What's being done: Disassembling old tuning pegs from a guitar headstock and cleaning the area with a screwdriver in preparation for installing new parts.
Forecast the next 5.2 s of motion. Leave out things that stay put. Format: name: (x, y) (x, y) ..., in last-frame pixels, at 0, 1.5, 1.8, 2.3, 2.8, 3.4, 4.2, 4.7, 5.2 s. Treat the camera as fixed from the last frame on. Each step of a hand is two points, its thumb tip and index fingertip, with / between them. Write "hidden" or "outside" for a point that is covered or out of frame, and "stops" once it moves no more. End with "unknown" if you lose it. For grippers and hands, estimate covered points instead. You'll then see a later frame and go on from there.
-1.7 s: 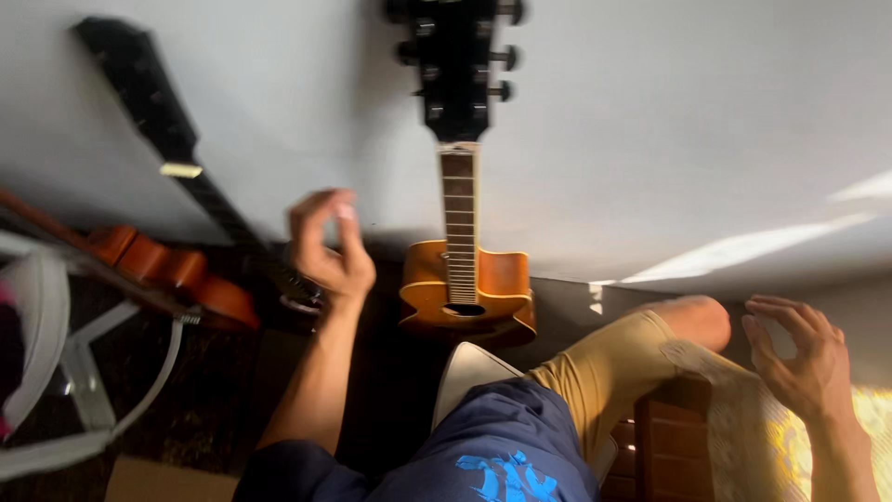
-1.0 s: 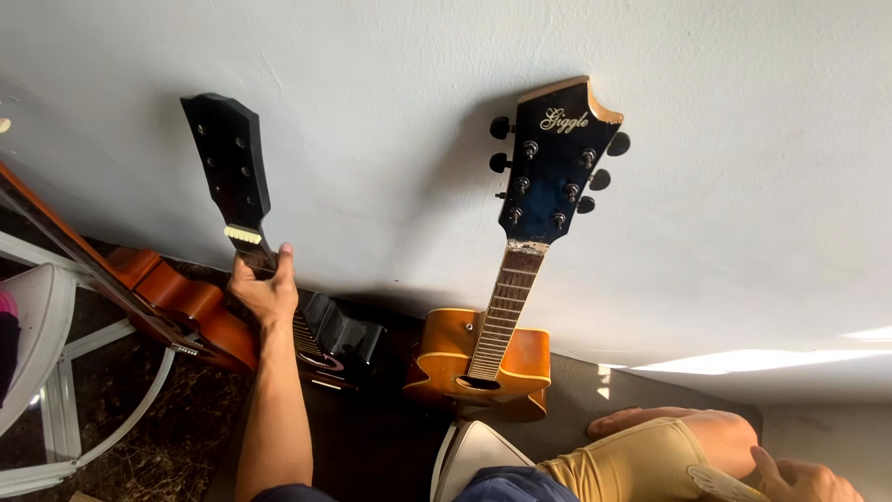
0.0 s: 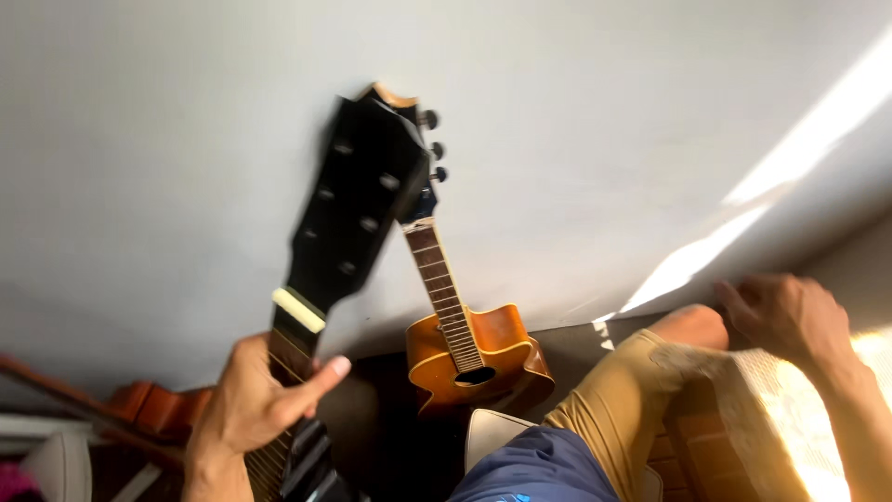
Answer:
black acoustic guitar: (272, 453) outside outside outside (287, 467) (400, 332) (573, 274) (773, 267) outside
left hand: (343, 367)/(309, 402) (376, 373)/(323, 282) (401, 371)/(383, 375) (399, 323)/(338, 356) (437, 261)/(402, 286) (381, 286)/(373, 253) (252, 255)/(275, 264) (370, 323)/(382, 272) outside/(527, 438)
right hand: (721, 286)/(742, 320) outside/(295, 501) outside/(306, 498) (300, 472)/(296, 457) (320, 384)/(312, 375) (449, 271)/(443, 261) (747, 214)/(726, 201) unknown

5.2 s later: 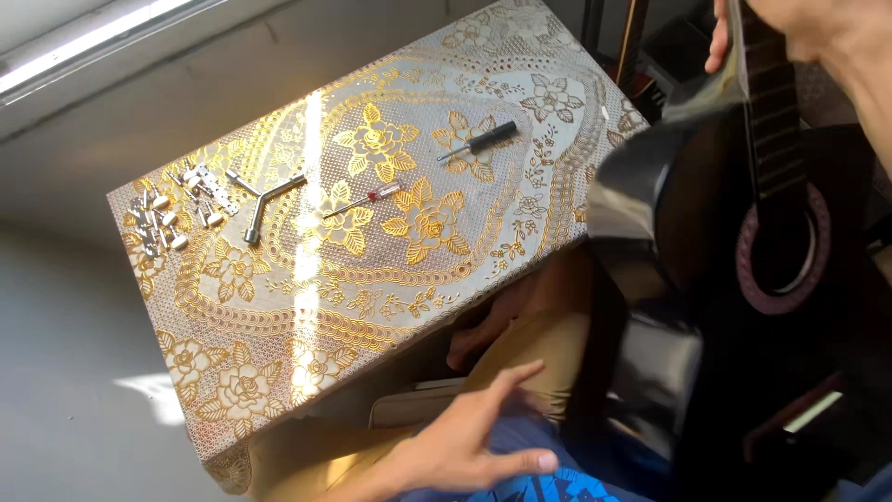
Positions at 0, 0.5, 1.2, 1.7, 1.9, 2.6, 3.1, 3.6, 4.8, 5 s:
black acoustic guitar: (775, 146) (541, 202) (417, 235) (422, 271) (402, 278) (380, 241) (437, 216) (463, 229) (453, 227) (441, 219)
left hand: (549, 466)/(543, 364) (211, 275)/(173, 224) (115, 317)/(152, 345) (81, 432)/(114, 418) (69, 459)/(105, 435) (100, 385)/(119, 346) (147, 388)/(156, 358) (163, 376)/(177, 348) (156, 382)/(172, 363) (151, 386)/(168, 366)
right hand: outside/(800, 6) (540, 240)/(500, 170) (474, 251)/(454, 210) (519, 257)/(519, 240) (503, 264)/(508, 254) (444, 239)/(452, 207) (406, 282)/(418, 226) (418, 293)/(434, 242) (412, 296)/(423, 244) (405, 289)/(412, 234)

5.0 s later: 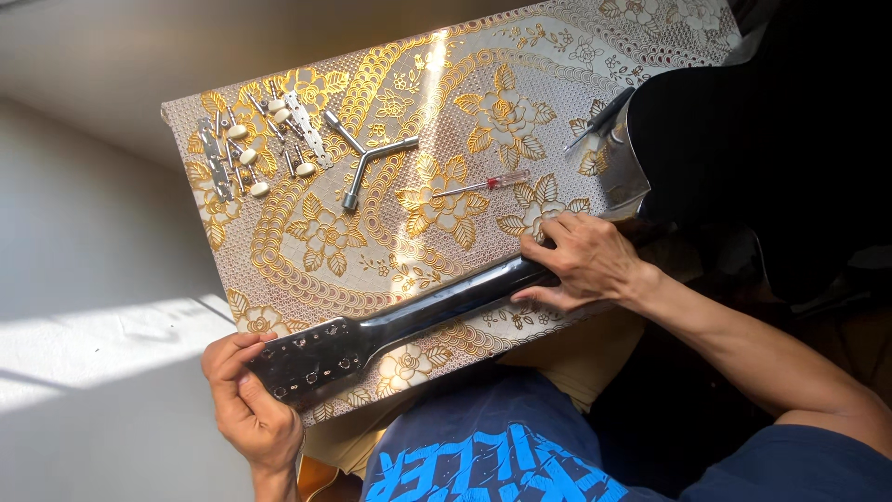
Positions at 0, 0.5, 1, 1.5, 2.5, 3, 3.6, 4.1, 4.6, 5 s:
black acoustic guitar: (592, 248) (589, 230) (602, 222) (603, 224) (609, 222) (608, 216) (598, 211) (588, 218) (605, 210) (603, 219)
left hand: (242, 372)/(261, 351) (245, 339)/(277, 318) (254, 332)/(284, 315) (255, 344)/(278, 323) (278, 329)/(262, 292) (269, 322)/(271, 284) (293, 322)/(296, 291) (283, 341)/(284, 287) (316, 336)/(280, 275) (275, 357)/(276, 286)
right hand: (513, 301)/(529, 241) (529, 278)/(545, 227) (528, 273)/(550, 222) (519, 277)/(553, 219) (528, 269)/(530, 221) (526, 271)/(522, 228) (538, 254)/(532, 217) (536, 264)/(530, 216) (539, 262)/(530, 217) (542, 257)/(535, 218)

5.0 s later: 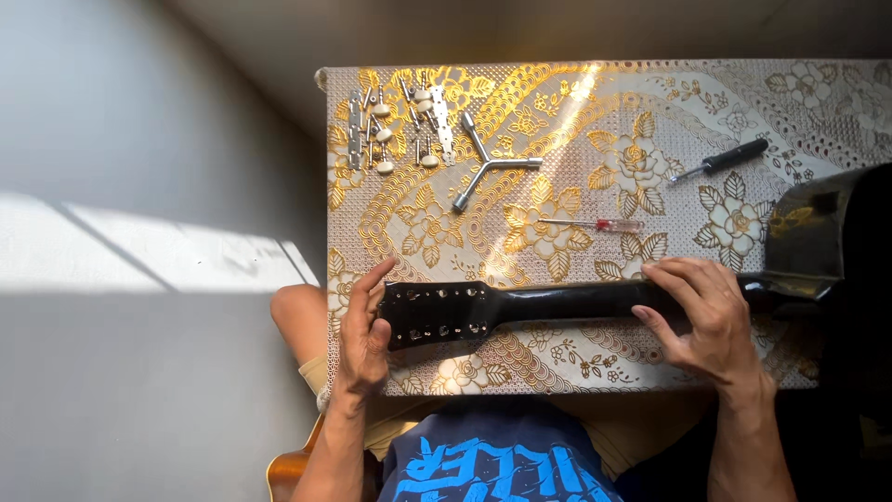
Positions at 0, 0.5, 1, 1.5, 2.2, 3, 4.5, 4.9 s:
black acoustic guitar: (725, 294) (702, 290) stops
metal tuner mounting plate: (354, 128) (354, 128) (354, 128) (360, 125) (466, 225) (446, 342) (432, 330) (432, 330)
left hand: (373, 324)/(383, 259) (322, 274)/(377, 247) (324, 201)/(328, 206) (355, 130)/(343, 138) (438, 251)/(436, 249) (411, 358)/(414, 349) (412, 340)/(403, 315) (404, 338)/(404, 320)
right hand: (635, 310)/(641, 270) (563, 199)/(561, 187) (464, 129)/(463, 134) (594, 255)/(591, 245) (575, 261)/(584, 244) (566, 339)/(565, 329) (467, 330)/(467, 332) (469, 330)/(467, 330)

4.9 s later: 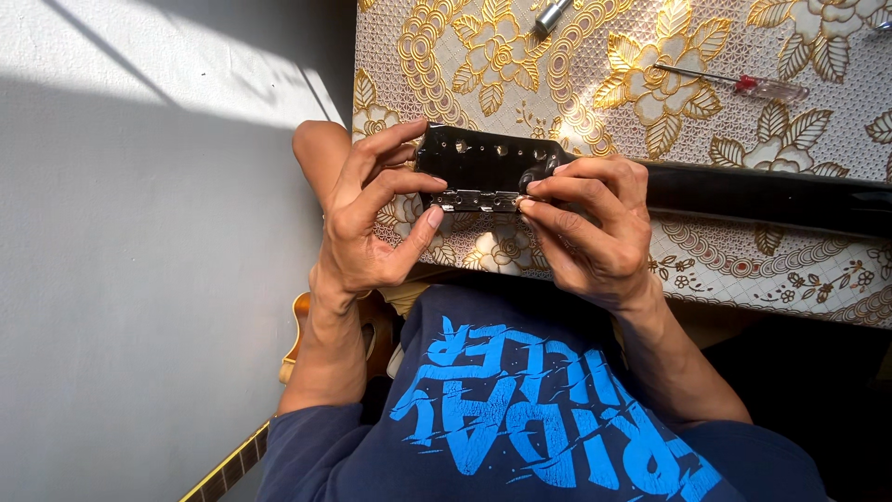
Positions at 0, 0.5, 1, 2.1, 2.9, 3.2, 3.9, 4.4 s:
metal tuner mounting plate: (478, 201) (478, 188) (487, 183) (494, 180) (490, 183) (491, 184) (540, 208) (540, 208)
left hand: (442, 205)/(445, 183) (440, 191)/(443, 171) (441, 188)/(439, 171) (440, 192)/(435, 175) (439, 188)/(436, 173) (440, 188)/(437, 174) (425, 196)/(430, 164) (406, 187)/(401, 154)
right hand: (525, 208)/(523, 208) (523, 197)/(520, 199) (538, 190)/(537, 192) (548, 179)/(550, 181) (550, 179)/(545, 187) (549, 181)/(543, 185) (568, 163)/(567, 156) outside

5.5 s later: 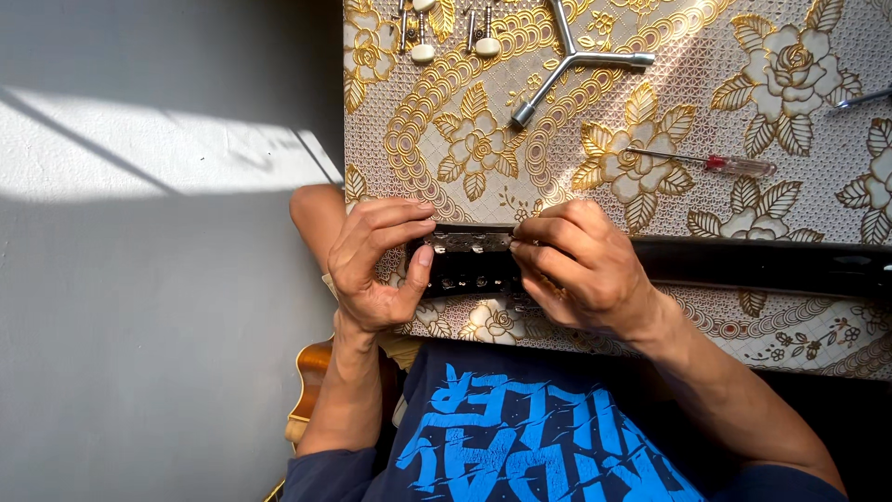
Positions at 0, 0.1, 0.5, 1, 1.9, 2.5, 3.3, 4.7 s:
metal tuner mounting plate: (521, 305) (521, 305) (521, 305) (521, 305) (521, 305) hidden hidden (460, 234)
metal tuner mounting plate: (472, 243) (471, 237) (472, 230) (472, 226) (472, 245) (466, 275) stops
left hand: (433, 248)/(434, 227) (435, 244)/(435, 226) (432, 242)/(433, 228) (433, 241)/(432, 226) (426, 242)/(434, 225) (423, 282)/(428, 218) stops
right hand: (518, 264)/(516, 258) (515, 258)/(514, 254) (520, 245)/(517, 250) (523, 241)/(517, 248) (523, 257)/(520, 265) (512, 284)/(514, 292) (513, 287)/(513, 290) (491, 258)/(488, 239)

